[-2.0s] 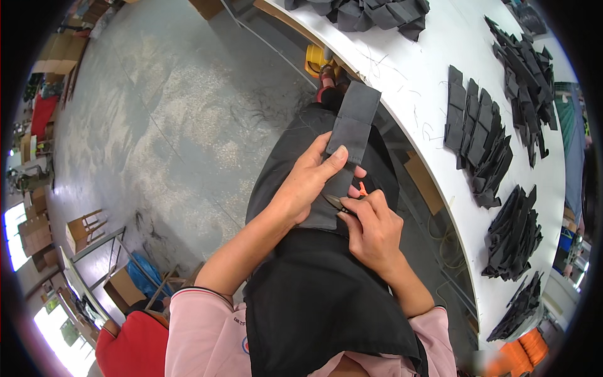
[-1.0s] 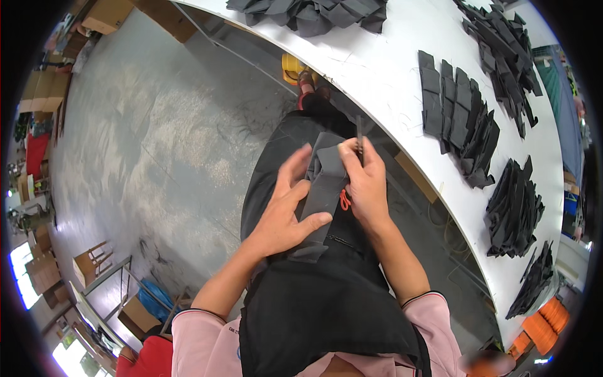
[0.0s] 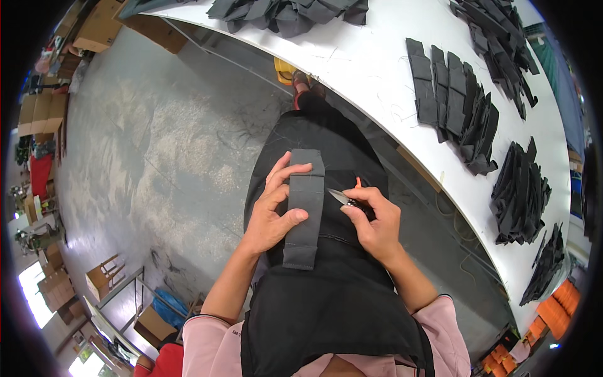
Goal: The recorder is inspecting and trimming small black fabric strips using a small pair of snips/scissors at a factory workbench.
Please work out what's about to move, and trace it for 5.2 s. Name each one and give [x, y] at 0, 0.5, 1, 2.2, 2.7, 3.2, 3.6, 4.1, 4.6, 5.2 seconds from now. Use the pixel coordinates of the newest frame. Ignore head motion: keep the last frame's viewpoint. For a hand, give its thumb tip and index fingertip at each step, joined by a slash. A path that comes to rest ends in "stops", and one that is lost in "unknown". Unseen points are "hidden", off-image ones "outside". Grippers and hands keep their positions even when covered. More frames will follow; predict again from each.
dark gray fabric strip: [305, 207] [308, 208] [306, 208] [309, 181] [306, 181] [310, 183] [311, 182] [308, 179] [310, 181] [321, 195]
thread snips with orange cord: [349, 201] [335, 201] [343, 199] [337, 180] [349, 191] [339, 191] [340, 192] [340, 192] [335, 190] [334, 206]
left hand: [314, 218]/[311, 198] [317, 220]/[313, 200] [315, 214]/[312, 200] [308, 195]/[307, 190] [303, 184]/[297, 189] [307, 187]/[301, 194] [309, 186]/[301, 192] [310, 188]/[299, 193] [315, 193]/[306, 196] [312, 184]/[310, 205]
right hand: [343, 207]/[346, 193] [332, 207]/[338, 195] [336, 203]/[344, 193] [316, 188]/[319, 191] [344, 197]/[352, 180] [339, 198]/[344, 185] [341, 199]/[345, 186] [339, 197]/[342, 182] [335, 197]/[335, 184] [325, 206]/[326, 189]

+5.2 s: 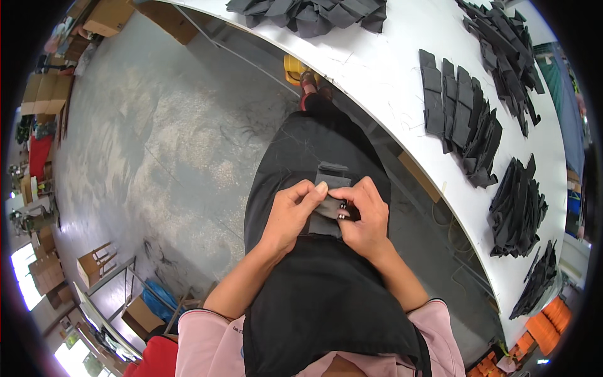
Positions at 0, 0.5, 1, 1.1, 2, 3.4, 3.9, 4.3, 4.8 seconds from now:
dark gray fabric strip: [329, 196] [313, 197] [314, 200] stops
thread snips with orange cord: [341, 208] [351, 190] [342, 212] [344, 211] [346, 215] stops
left hand: [321, 185]/[317, 205] [309, 176]/[310, 194] [306, 176]/[301, 199] [308, 177]/[305, 200] [310, 176]/[306, 199] [303, 177]/[315, 176] [307, 177]/[320, 179] [312, 176]/[320, 187] [310, 175]/[321, 184]
right hand: [331, 208]/[335, 191] [340, 194]/[350, 179] [339, 220]/[346, 203] [340, 218]/[346, 202] [340, 220]/[342, 208] [334, 225]/[340, 209] [337, 222]/[342, 208] stops

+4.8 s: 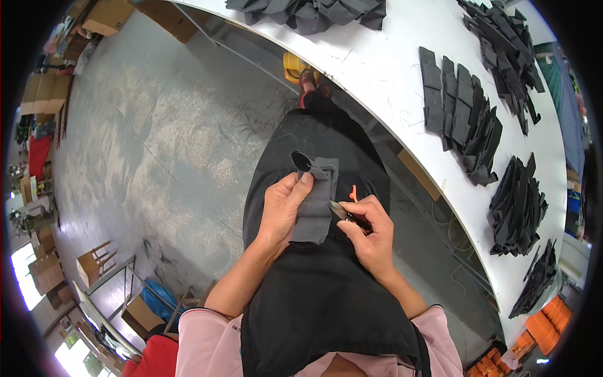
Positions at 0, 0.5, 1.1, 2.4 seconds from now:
thread snips with orange cord: [347, 215] [329, 215] [341, 218] [343, 214]
left hand: [309, 171]/[320, 180] [312, 176]/[307, 196] [316, 179]/[303, 202] [322, 180]/[302, 201]

